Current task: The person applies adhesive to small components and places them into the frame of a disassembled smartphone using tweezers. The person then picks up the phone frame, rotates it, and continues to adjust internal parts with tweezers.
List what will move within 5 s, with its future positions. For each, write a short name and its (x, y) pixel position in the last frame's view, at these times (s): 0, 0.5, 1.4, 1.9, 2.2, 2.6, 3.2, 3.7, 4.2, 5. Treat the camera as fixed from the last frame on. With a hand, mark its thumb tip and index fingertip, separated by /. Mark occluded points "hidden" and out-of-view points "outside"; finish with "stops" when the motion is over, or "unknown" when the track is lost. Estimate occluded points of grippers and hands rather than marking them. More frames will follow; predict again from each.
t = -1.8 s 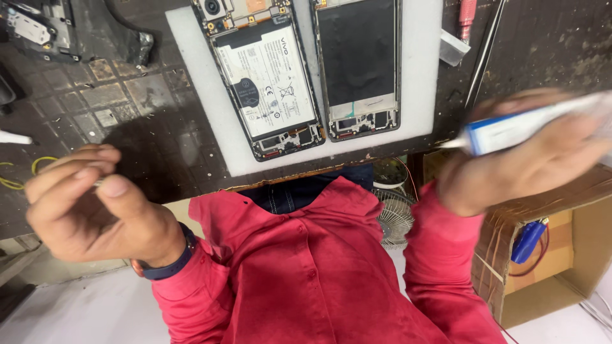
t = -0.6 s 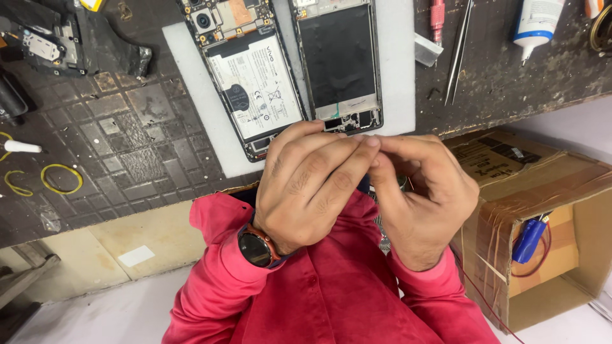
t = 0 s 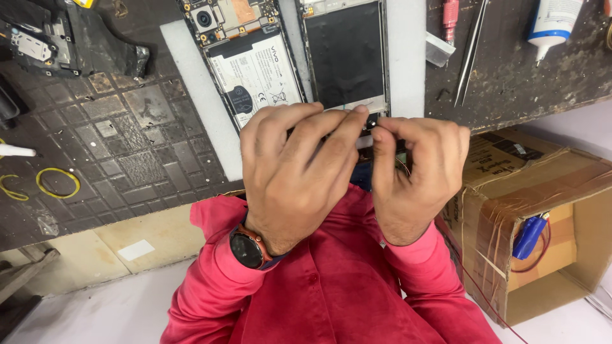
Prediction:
metal tweezers: (471, 48) (471, 48) (471, 48) (471, 48) (471, 48) (471, 48) (521, 41) (476, 120) (468, 121) (459, 120)
small round phone component: (372, 120) (365, 121) (364, 128) (368, 128) hidden hidden hidden hidden (360, 116) (360, 116)
left hand: (348, 139)/(354, 113) (349, 135)/(352, 109) (345, 140)/(353, 113) (347, 140)/(355, 119) (345, 141)/(357, 124) (342, 144)/(355, 123) (339, 139)/(353, 125) (343, 134)/(350, 118) (348, 130)/(357, 117) (337, 130)/(358, 112)
right hand: (379, 124)/(387, 128) (368, 125)/(376, 129) (376, 135)/(377, 131) (376, 141)/(378, 132) (423, 124)/(436, 116) (473, 88)/(485, 66) (513, 91)/(511, 69) (425, 110)/(435, 111) (405, 111)/(416, 106) (392, 111)/(408, 106)

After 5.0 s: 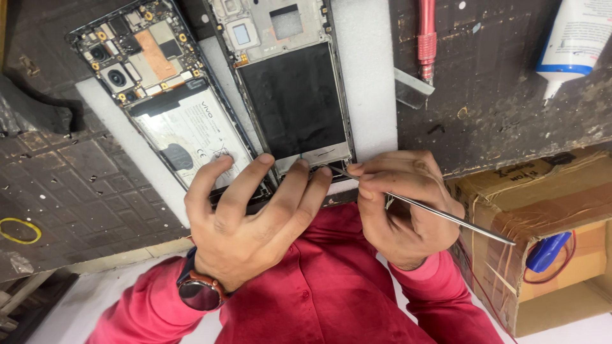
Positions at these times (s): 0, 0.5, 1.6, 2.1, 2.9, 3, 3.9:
phone frame with black panel: (289, 81) (289, 81) (289, 81) (320, 92) (396, 159) (404, 190) (456, 279)
metal tweezers: (430, 209) (511, 224) (350, 221) (363, 290) outside outside outside
small round phone component: (324, 176) (324, 176) (324, 176) (321, 188) hidden hidden hidden
left hand: (298, 191)/(321, 173) (304, 198)/(320, 181) (296, 214)/(297, 196) (285, 217)/(273, 217) (290, 250)/(289, 279) (291, 264)/(283, 298) (292, 332)/outside
right hand: (360, 173)/(376, 174) (431, 195)/(432, 195) (359, 198)/(344, 176) (352, 182)/(346, 196) (325, 309)/(332, 315) (341, 305)/(363, 334) (424, 302)/(473, 302)

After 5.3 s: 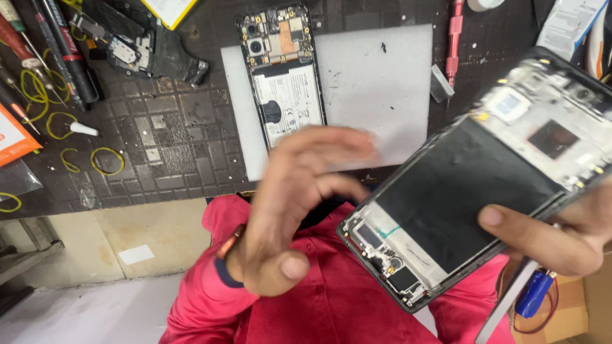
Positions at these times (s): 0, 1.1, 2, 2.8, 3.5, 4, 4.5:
phone frame with black panel: (486, 180) (343, 152) (280, 268) (309, 145) (339, 109) (354, 121) (349, 118)
metal tweezers: (511, 296) (464, 244) (421, 298) (461, 230) (485, 211) (450, 288) (437, 261)
small round phone component: (394, 263) hidden hidden hidden (330, 224) (328, 234) (335, 229)
left hand: (320, 243)/(338, 134) (353, 239)/(329, 173) (347, 276)/(318, 237) (339, 224)/(328, 170) (309, 198)/(331, 130) (309, 206)/(345, 133) (320, 203)/(334, 131)
right hand: (451, 204)/(460, 199) (373, 237)/(421, 196) (357, 263)/(367, 258) (382, 209)/(392, 207) (480, 221)/(445, 213) (441, 310)/(489, 278) (401, 256)/(450, 233)

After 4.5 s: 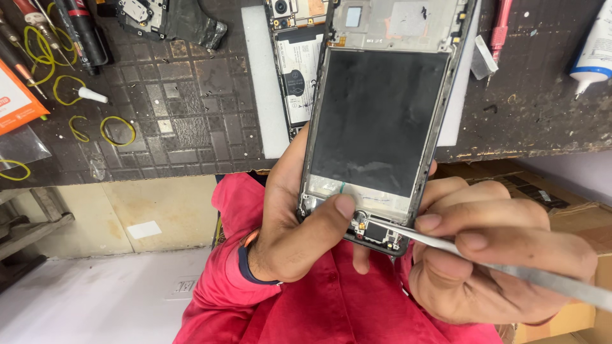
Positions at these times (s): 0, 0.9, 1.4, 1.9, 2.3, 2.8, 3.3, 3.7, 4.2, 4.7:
phone frame with black panel: (382, 96) (368, 78) (326, 58) (299, 46) (301, 67) (283, 85) (298, 94) (295, 88) (324, 106) (380, 138)
metal tweezers: (497, 266) (493, 244) (517, 96) (448, 30) stops
small round phone component: (361, 220) (363, 205) (359, 178) (353, 146) (353, 161) hidden hidden hidden hidden hidden
left hand: (347, 191)/(364, 110) (350, 182)/(340, 92) (337, 154)/(320, 78) (332, 142)/(313, 84) (334, 170)/(316, 115) (324, 182)/(295, 121) (328, 205)/(308, 136) (332, 197)/(311, 116) (335, 189)/(331, 139) (351, 213)/(363, 146)
right hand: (439, 254)/(496, 230) (427, 236)/(477, 217) (516, 107)/(514, 83) (415, 144)/(444, 137) (353, 165)/(376, 156) (357, 180)/(355, 169) (362, 186)/(368, 190) (356, 199)/(362, 192) (355, 196)/(355, 189) (442, 139)/(479, 102)

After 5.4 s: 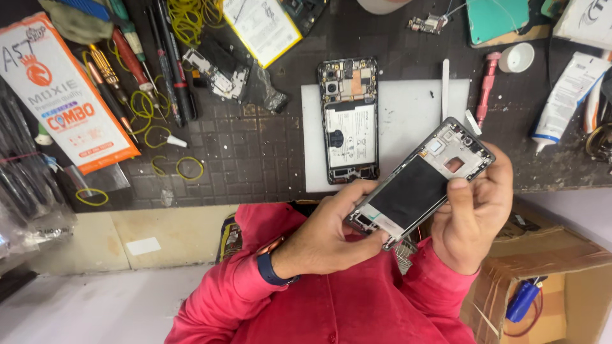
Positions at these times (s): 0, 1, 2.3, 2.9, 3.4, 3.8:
phone frame with black panel: (421, 183) (438, 203) (440, 176) (445, 208) (445, 231) (440, 228)
left hand: (383, 237)/(390, 196) (404, 255)/(402, 209) (394, 259)/(390, 197) (388, 292)/(367, 179) (371, 327)/(358, 171) (371, 304)/(352, 163)
right hand: (454, 177)/(472, 153) (476, 198)/(497, 169) (478, 169)/(501, 132) (485, 205)/(512, 178) (492, 277)/(520, 222) (422, 302)/(481, 269)

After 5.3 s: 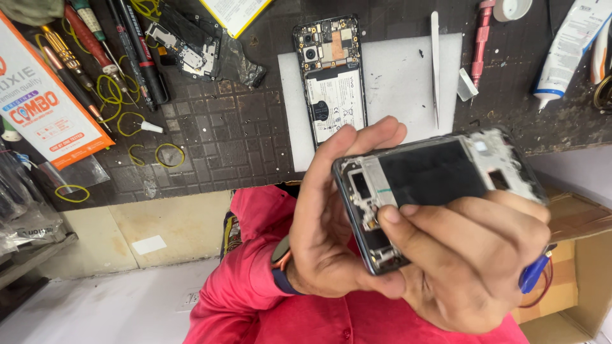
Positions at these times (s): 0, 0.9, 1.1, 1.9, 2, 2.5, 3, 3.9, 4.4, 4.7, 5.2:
phone frame with black panel: (438, 182) (422, 173) (422, 175) (415, 176) (416, 176) (413, 177) (405, 177) (404, 177) (403, 176) (406, 176) (398, 172)
small round phone component: (373, 218) (386, 219) (385, 219) (383, 215) (384, 216) (401, 212) (523, 215) (549, 233) (498, 227) (496, 240) (480, 242)
left hand: (394, 294)/(344, 127) (395, 289)/(363, 151) (394, 289)/(363, 148) (389, 290)/(356, 144) (390, 287)/(356, 142) (392, 289)/(356, 143) (377, 282)/(321, 134) (372, 282)/(315, 133) (376, 280)/(315, 136) (379, 280)/(317, 136) (375, 282)/(317, 151)
right hand: (369, 246)/(391, 215) (397, 245)/(400, 214) (389, 243)/(397, 205) (403, 232)/(397, 201) (401, 233)/(400, 201) (405, 215)/(417, 194) (555, 216)/(530, 204) (562, 242)/(560, 221) (516, 231)/(512, 214) (503, 245)/(506, 232) (485, 249)/(500, 226)

